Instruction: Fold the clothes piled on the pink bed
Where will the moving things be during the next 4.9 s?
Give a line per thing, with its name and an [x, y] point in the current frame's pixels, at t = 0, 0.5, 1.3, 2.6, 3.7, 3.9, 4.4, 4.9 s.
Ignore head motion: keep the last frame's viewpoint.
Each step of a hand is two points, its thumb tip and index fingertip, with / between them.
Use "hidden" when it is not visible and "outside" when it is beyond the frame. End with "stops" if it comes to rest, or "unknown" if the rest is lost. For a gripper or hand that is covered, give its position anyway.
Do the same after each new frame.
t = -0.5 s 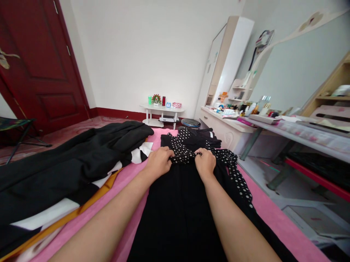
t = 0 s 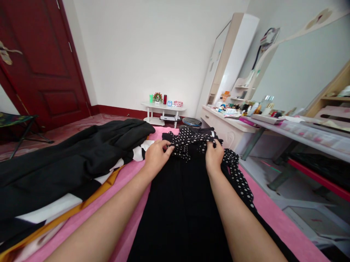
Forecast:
black dress with polka-dot sleeves: [186, 193] [192, 192] [184, 193] [183, 193] [194, 197] [195, 196] [191, 204] [191, 204]
left hand: [172, 147]/[171, 147] [181, 169]/[183, 159] [171, 156]/[170, 149] [158, 149]/[155, 150] [183, 168]/[182, 156] [183, 168]/[182, 156] [181, 168]/[182, 158] [178, 165]/[183, 156]
right hand: [212, 140]/[208, 140] [251, 149]/[256, 145] [200, 155]/[198, 150] [199, 156]/[198, 158] [212, 154]/[211, 154] [232, 170]/[240, 173] [251, 110]/[256, 108] [234, 196]/[231, 179]

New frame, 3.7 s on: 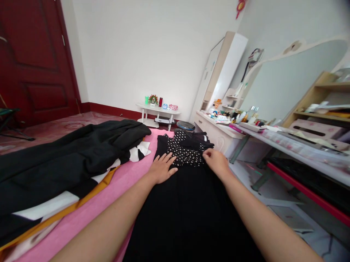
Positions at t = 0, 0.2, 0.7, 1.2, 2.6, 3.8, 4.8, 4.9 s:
black dress with polka-dot sleeves: [187, 196] [188, 196] [184, 203] [184, 202] [180, 190] [176, 183] [177, 213] [178, 211]
left hand: [178, 169]/[177, 157] [177, 169]/[177, 157] [176, 169]/[177, 160] [173, 165]/[178, 157] [178, 116]/[176, 116] [185, 162]/[183, 152] [178, 187]/[174, 169] [179, 198]/[176, 177]
right hand: [205, 156]/[204, 156] [222, 172]/[228, 174] [238, 119]/[242, 118] [222, 194]/[221, 179] [222, 218]/[215, 205] [182, 147]/[179, 144] [192, 178]/[198, 166] [189, 179]/[194, 163]

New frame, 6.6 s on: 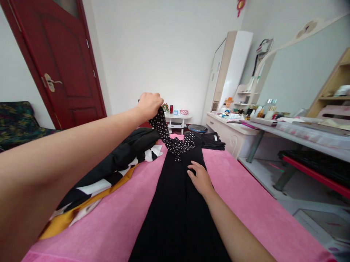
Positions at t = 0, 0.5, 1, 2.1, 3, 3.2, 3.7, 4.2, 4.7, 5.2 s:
black dress with polka-dot sleeves: [179, 189] [184, 186] [186, 188] [185, 188] [179, 194] [179, 194] [181, 196] [180, 198] [182, 193] [181, 197]
left hand: [159, 108]/[160, 107] [212, 256]/[215, 233] [181, 166]/[181, 167] [181, 155]/[179, 155] [182, 173]/[175, 168] [181, 157]/[179, 160] [184, 160]/[185, 168] [191, 174]/[195, 181] [185, 197]/[186, 190] [176, 228]/[171, 238]
right hand: [190, 171]/[187, 167] [198, 163]/[196, 161] [197, 159]/[197, 160] [199, 154]/[199, 153] [193, 197]/[181, 199] [197, 174]/[196, 173] [204, 179]/[205, 179] [208, 173]/[211, 176] [211, 204]/[195, 193] [212, 225]/[202, 224]

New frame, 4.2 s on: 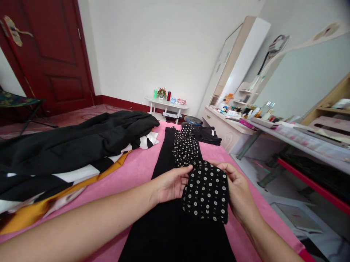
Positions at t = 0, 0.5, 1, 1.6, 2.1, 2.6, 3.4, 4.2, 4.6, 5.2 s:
black dress with polka-dot sleeves: [180, 193] [183, 188] [183, 193] [182, 175] [184, 178] [182, 192] [178, 198] [181, 204] [182, 203] [184, 196]
left hand: [194, 168]/[198, 176] [191, 195]/[187, 184] [178, 226]/[172, 238] [192, 166]/[191, 153] [192, 166]/[186, 147] [190, 162]/[185, 146] [179, 205]/[191, 194] [171, 226]/[176, 223] [165, 184]/[173, 176] [150, 188]/[173, 184]
right hand: [215, 170]/[217, 173] [213, 201]/[198, 189] [215, 224]/[204, 223] [189, 139]/[189, 137] [195, 141]/[194, 140] [195, 166]/[191, 156] [199, 259]/outside [204, 225]/[202, 233] [219, 198]/[217, 184] [218, 205]/[200, 194]

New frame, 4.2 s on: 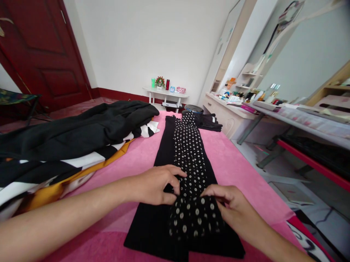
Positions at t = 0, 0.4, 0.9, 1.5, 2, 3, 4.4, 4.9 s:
black dress with polka-dot sleeves: [183, 182] [184, 183] [186, 176] [186, 174] [183, 150] [183, 152] [186, 137] [186, 138]
left hand: [174, 200]/[179, 198] [167, 167]/[174, 160] [153, 171]/[175, 167] [167, 194]/[168, 195] [168, 136]/[164, 132] [171, 124]/[166, 124] [171, 146]/[174, 136] [177, 138]/[174, 141]
right hand: [204, 198]/[202, 204] [219, 177]/[216, 165] [217, 183]/[201, 174] [210, 187]/[207, 193] [195, 135]/[195, 138] unknown

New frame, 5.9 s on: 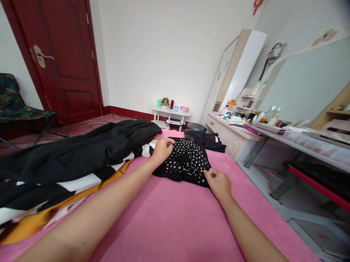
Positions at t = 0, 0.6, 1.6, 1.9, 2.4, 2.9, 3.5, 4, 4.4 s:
left hand: [171, 148]/[175, 144] [185, 151]/[181, 141] [186, 152]/[177, 144] [184, 152]/[172, 147] [185, 154]/[183, 144] [176, 169]/[173, 155] [166, 177]/[172, 163] [166, 164]/[171, 166] [161, 174]/[166, 174]
right hand: [205, 171]/[210, 180] [209, 157]/[211, 164] [204, 154]/[205, 155] [192, 147]/[191, 140] [188, 153]/[194, 145] [199, 165]/[203, 157] [206, 166]/[206, 163] [186, 175]/[184, 170] [196, 175]/[191, 175]

